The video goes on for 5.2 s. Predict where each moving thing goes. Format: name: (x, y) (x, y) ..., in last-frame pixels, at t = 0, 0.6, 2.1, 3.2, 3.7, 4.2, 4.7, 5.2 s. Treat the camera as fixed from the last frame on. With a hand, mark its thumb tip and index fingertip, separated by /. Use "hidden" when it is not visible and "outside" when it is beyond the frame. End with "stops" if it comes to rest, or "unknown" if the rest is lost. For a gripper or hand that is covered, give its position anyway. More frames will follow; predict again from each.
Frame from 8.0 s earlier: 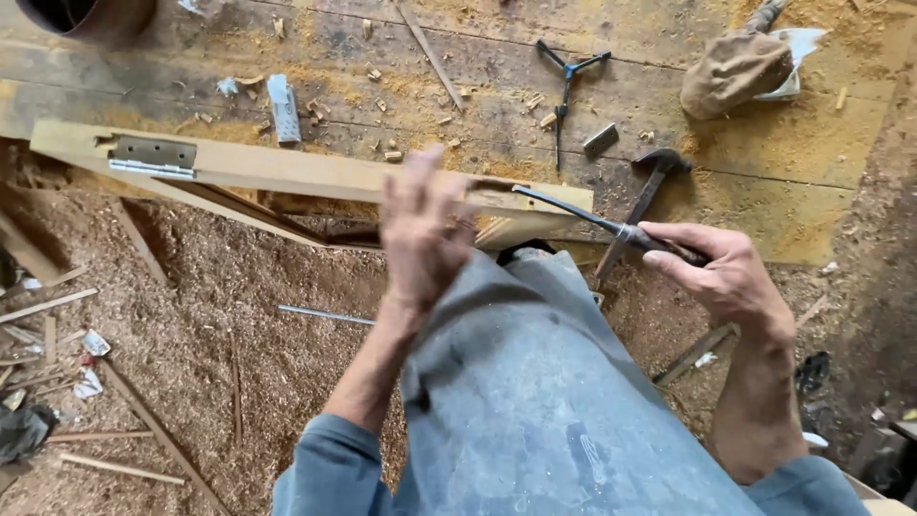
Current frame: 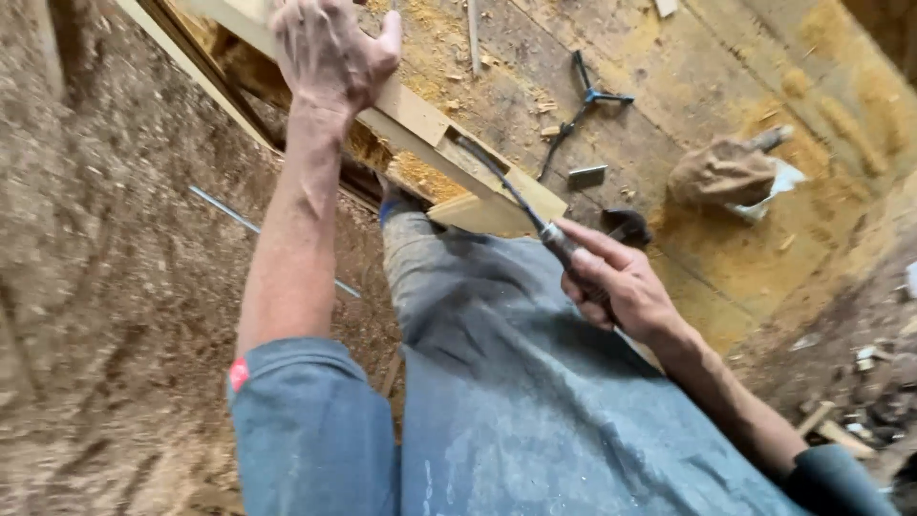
wooden frame with hinge: (344, 83) (286, 29) (340, 45) (174, 190) (166, 246) (132, 289) (129, 289) (143, 294)
curved chisel: (539, 225) (501, 262) (311, 409) (250, 305) (240, 340) (247, 372) (221, 372) (221, 380)
left hand: (381, 9)/outside (388, 12)/outside (287, 48)/outside (61, 148)/(124, 171) (49, 203)/(131, 215) (11, 252)/(82, 273) outside/(77, 281) outside/(84, 279)
right hand: (577, 258)/(560, 221) (524, 302)/(517, 261) (288, 420)/(295, 411) (202, 295)/(241, 308) (196, 330)/(227, 349) (210, 361)/(236, 383) (180, 350)/(199, 381) (180, 358)/(209, 384)

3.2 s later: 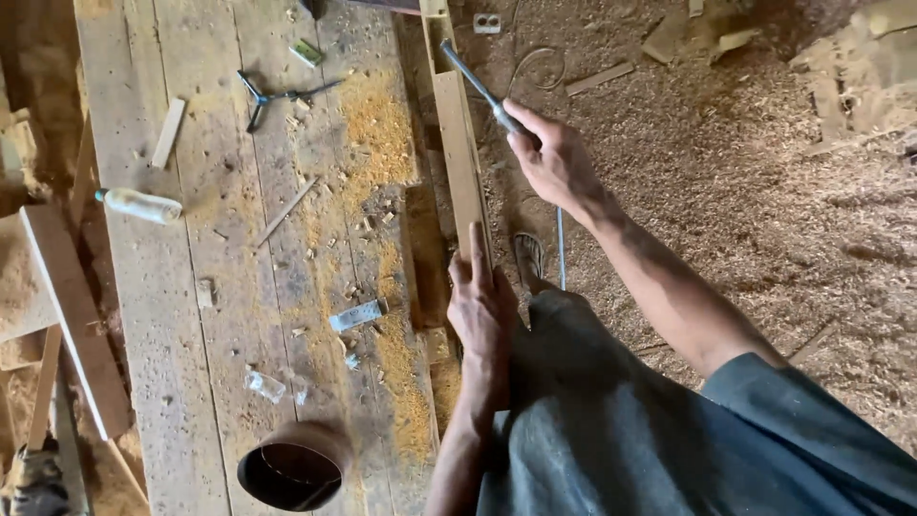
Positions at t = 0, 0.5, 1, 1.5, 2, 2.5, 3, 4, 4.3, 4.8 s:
wooden frame with hinge: (467, 201) (513, 192) (547, 184) (551, 188) (550, 181) (549, 183) (548, 183) (557, 186) (553, 186) (549, 186)
curved chisel: (494, 105) (529, 98) (550, 78) (561, 93) (562, 85) (560, 79) (552, 70) (572, 89) (563, 86) (561, 102)
left hand: (496, 273)/(473, 226) (538, 266)/(507, 219) (573, 256)/(554, 211) (585, 259)/(563, 212) (584, 261)/(560, 211) (582, 265)/(561, 214) (582, 253)/(559, 210) (588, 265)/(570, 207) (582, 271)/(567, 202) (574, 270)/(561, 205)
right hand: (514, 139)/(501, 109) (545, 131)/(542, 102) (562, 108)/(565, 80) (570, 133)/(576, 99) (568, 122)/(572, 91) (567, 116)/(572, 86) (559, 105)/(564, 75) (581, 123)/(581, 100) (568, 124)/(571, 94) (570, 143)/(569, 114)

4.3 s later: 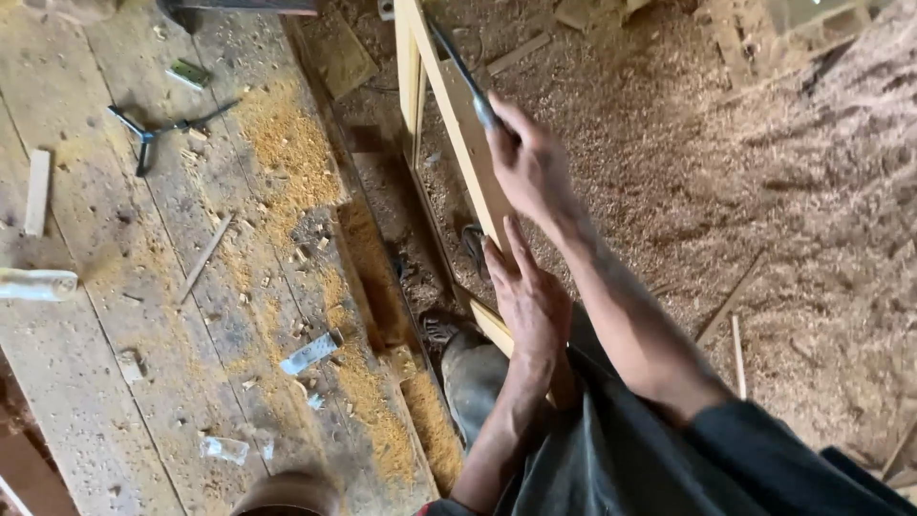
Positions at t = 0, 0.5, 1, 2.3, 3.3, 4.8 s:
wooden frame with hinge: (487, 201) (484, 201) (483, 203) (478, 205) (485, 204) (467, 217)
curved chisel: (477, 96) (479, 115) (477, 102) (465, 83) (487, 122) (449, 122)
left hand: (532, 283)/(504, 217) (525, 283)/(499, 221) (526, 286)/(499, 222) (526, 281)/(494, 224) (526, 282)/(497, 221) (510, 293)/(474, 233)
right hand: (491, 135)/(487, 104) (496, 156)/(489, 126) (494, 145)/(488, 116) (480, 124)/(475, 94) (501, 167)/(496, 134) (475, 146)/(460, 139)

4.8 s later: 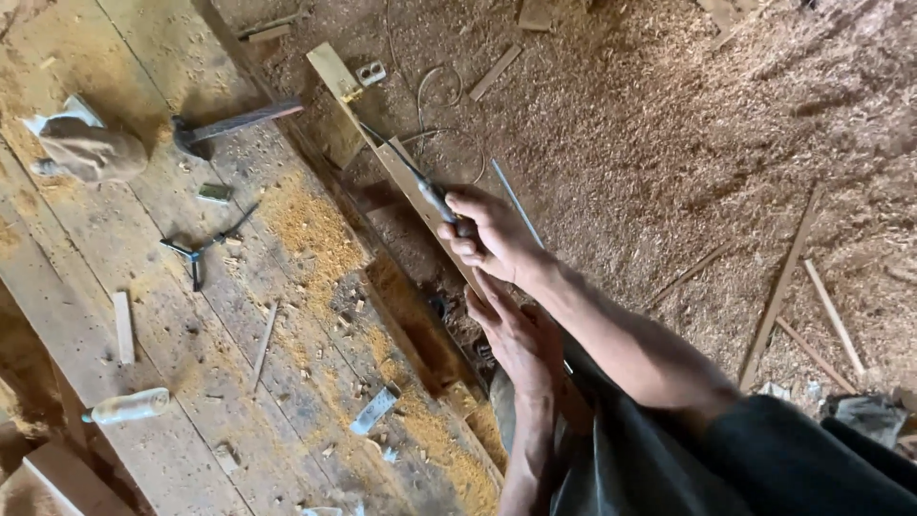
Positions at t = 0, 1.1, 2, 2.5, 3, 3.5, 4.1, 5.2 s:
wooden frame with hinge: (466, 258) (455, 246) (468, 246) (476, 242) (484, 234) (481, 240) stops
curved chisel: (421, 182) (453, 143) (434, 145) (454, 161) (432, 134) (434, 138) (438, 150) (429, 155)
left hand: (527, 317)/(475, 272) (523, 314)/(474, 270) (535, 310)/(486, 267) (546, 301)/(495, 259) (549, 292)/(503, 252) (550, 291)/(503, 251) (538, 299)/(494, 258) (546, 301)/(496, 255)
right hand: (449, 197)/(437, 191) (479, 176)/(473, 148) (466, 170)/(448, 149) (486, 184)/(460, 162) (455, 152)/(439, 127) (453, 155)/(441, 138) (461, 167)/(446, 145) (457, 178)/(439, 158)

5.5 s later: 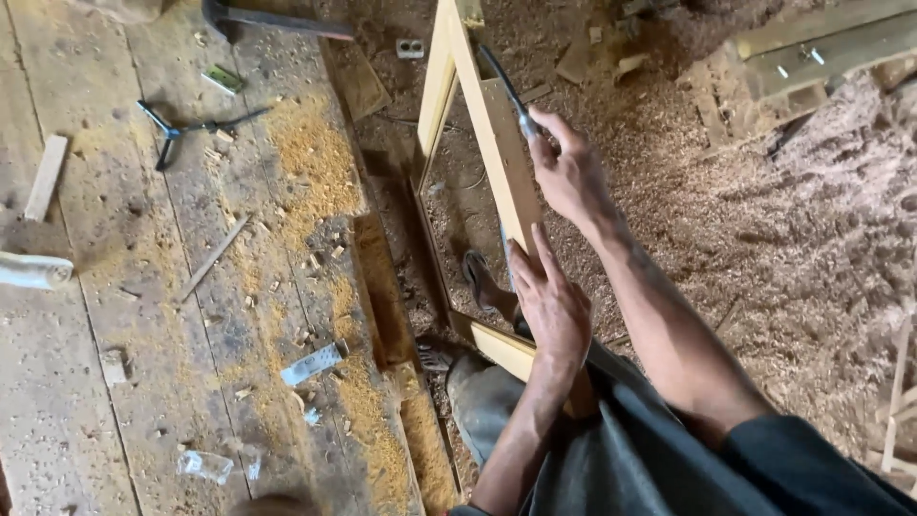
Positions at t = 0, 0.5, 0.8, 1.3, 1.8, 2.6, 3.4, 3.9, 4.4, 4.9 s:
wooden frame with hinge: (519, 211) (514, 208) (510, 205) (496, 206) (441, 223) (448, 229) (484, 223) (483, 227) (485, 228) (496, 226)
curved chisel: (521, 113) (555, 83) (516, 114) (631, 168) (504, 148) (528, 85) (545, 56) outside outside outside
left hand: (553, 290)/(532, 226) (558, 296)/(530, 228) (552, 298)/(525, 227) (539, 296)/(509, 231) (480, 312)/(438, 255) (496, 311)/(451, 291) (528, 286)/(480, 300) (476, 324)/(492, 327) (478, 332)/(504, 327) (490, 322)/(509, 320)
right hand: (537, 144)/(528, 115) (549, 123)/(564, 82) (535, 144)/(528, 114) (628, 176)/(631, 173) (521, 170)/(511, 154) (559, 72)/(529, 82) (581, 52)/(547, 42) outside outside outside

